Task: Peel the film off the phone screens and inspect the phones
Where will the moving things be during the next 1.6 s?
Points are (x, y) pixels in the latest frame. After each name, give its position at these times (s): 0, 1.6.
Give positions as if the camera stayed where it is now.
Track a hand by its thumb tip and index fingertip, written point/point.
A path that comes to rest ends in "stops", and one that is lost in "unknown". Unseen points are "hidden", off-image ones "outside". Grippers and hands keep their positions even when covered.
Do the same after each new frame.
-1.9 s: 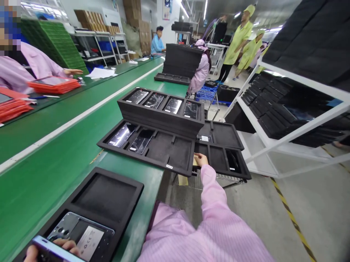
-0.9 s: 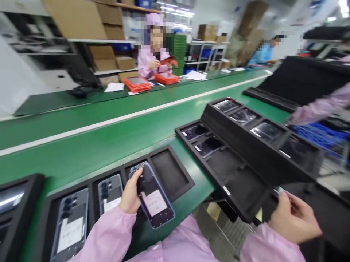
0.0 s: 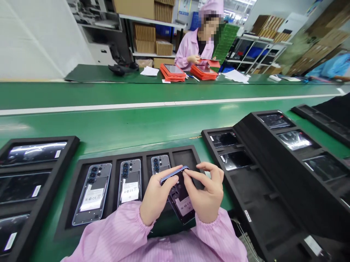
blue-framed smartphone: (180, 194) (182, 186)
left hand: (177, 175)/(183, 166) (179, 183)/(183, 171)
right hand: (187, 172)/(185, 172) (187, 175)/(193, 165)

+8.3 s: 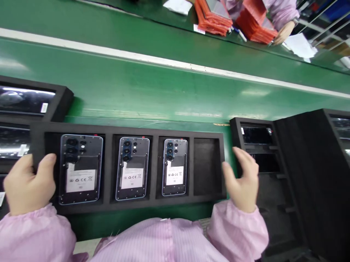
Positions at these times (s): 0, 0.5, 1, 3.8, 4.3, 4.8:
black four-slot foam tray: (134, 167) (134, 167) (133, 166) hidden (147, 178) (147, 178)
right hand: (222, 162)/(230, 148) (178, 167)/(184, 154) (175, 167)/(182, 154) (187, 204)/(185, 194) (268, 181)/(268, 185) (281, 160)/(279, 164)

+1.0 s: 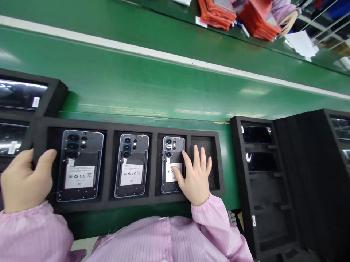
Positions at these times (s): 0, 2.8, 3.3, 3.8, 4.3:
smartphone with glossy black screen: (261, 162) (261, 162) (261, 162) (268, 164) (219, 167)
black four-slot foam tray: (132, 164) hidden (146, 177) stops
right hand: (175, 166)/(183, 153) (187, 203)/(185, 193) (266, 181)/(266, 185) (280, 160)/(278, 164) (230, 168)/(229, 163)

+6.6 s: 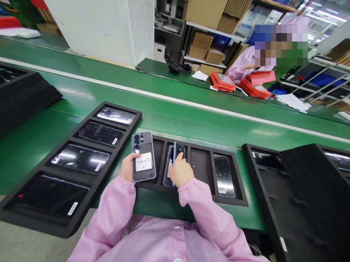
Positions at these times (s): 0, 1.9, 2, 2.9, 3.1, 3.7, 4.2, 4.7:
blue-framed smartphone: (144, 156) (184, 166) (190, 166) (178, 159) (181, 164) (182, 165) (181, 165) (182, 170)
blue-framed smartphone: (170, 164) (185, 166) (191, 165) (180, 161) (183, 169) (184, 172) (184, 173) (186, 178)
blue-framed smartphone: (176, 159) (191, 165) (196, 163) (184, 160) (187, 167) (188, 168) (188, 168) (189, 173)
left hand: (141, 155)/(146, 151) (182, 153)/(189, 151) (191, 164)/(185, 151) (189, 174)/(166, 128) (190, 196)/(168, 140) (193, 191)/(187, 149) (193, 192)/(186, 149) (195, 196)/(187, 151)
right hand: (175, 166)/(183, 153) (182, 163)/(181, 148) (187, 159)/(180, 155) (173, 172)/(177, 143) (171, 176)/(177, 149) (172, 177)/(178, 150) (173, 180)/(179, 150) (173, 183)/(178, 155)

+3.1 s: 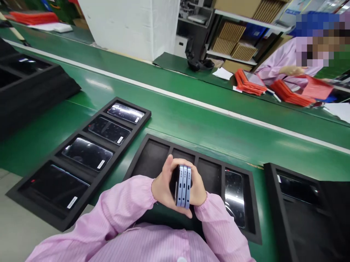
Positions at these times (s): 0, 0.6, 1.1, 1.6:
blue-framed smartphone: (180, 186) (181, 188) (181, 187) (181, 194)
blue-framed smartphone: (184, 187) (185, 190) (185, 190) (185, 197)
blue-framed smartphone: (188, 188) (189, 189) (189, 189) (189, 195)
left hand: (186, 227)/(168, 156) (190, 225)/(190, 168) (190, 226)/(189, 167) (191, 234)/(191, 172)
right hand: (168, 193)/(180, 163) (169, 196)/(180, 165) (169, 200)/(182, 166) (169, 203)/(180, 170)

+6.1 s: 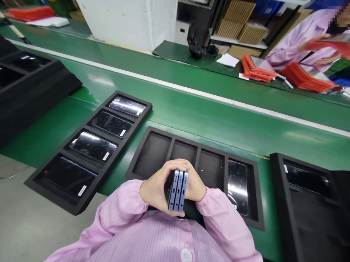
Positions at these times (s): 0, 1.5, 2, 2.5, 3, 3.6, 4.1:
blue-framed smartphone: (173, 190) (172, 166) (170, 168) (172, 168) (173, 168) (174, 169) (171, 170)
blue-framed smartphone: (178, 191) (176, 168) (175, 169) (177, 169) (177, 169) stops
blue-framed smartphone: (183, 191) (180, 170) (179, 171) (182, 171) (182, 171) (183, 172) (181, 173)
left hand: (183, 226)/(186, 171) (192, 163)/(196, 142) (180, 151)/(186, 143) (179, 159)/(189, 142) (184, 157)/(188, 143) (179, 168)/(188, 143) (186, 162)/(185, 145)
right hand: (168, 188)/(171, 166) (185, 159)/(175, 162) (185, 152)/(184, 140) (185, 157)/(187, 143) (185, 158)/(186, 142) (182, 167)/(186, 142) (174, 171)/(190, 140)

